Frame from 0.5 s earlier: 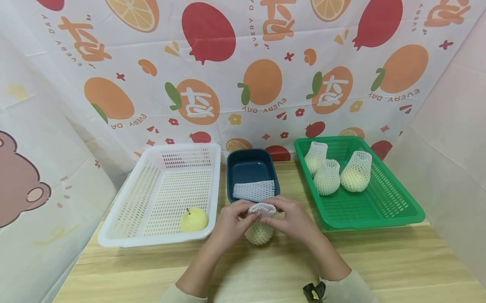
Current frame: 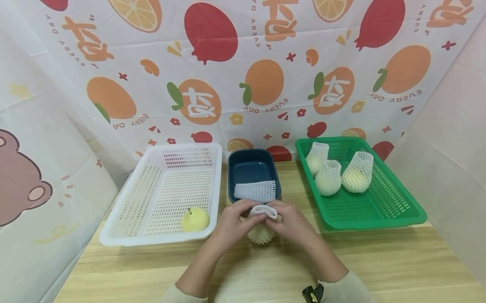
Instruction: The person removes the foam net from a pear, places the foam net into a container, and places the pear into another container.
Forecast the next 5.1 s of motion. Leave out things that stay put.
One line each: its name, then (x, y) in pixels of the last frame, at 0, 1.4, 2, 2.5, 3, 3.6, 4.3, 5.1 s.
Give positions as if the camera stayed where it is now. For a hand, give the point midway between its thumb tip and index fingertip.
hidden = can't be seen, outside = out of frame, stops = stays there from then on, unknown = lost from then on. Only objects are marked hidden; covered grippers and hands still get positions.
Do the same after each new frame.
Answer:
yellow pear: (260, 232) (265, 230) (265, 230) (265, 230) (265, 230) (265, 230) (283, 224) (253, 230)
white foam net: (262, 221) (263, 208) (260, 209) (260, 205) (260, 198) (264, 193) (265, 186) (260, 173)
left hand: (252, 214) (249, 212) (247, 208) (239, 202) (241, 202) (253, 209) (279, 219) (259, 232)
right hand: (248, 217) (250, 213) (249, 214) (251, 207) (256, 193) (262, 184) (263, 178) (258, 166)

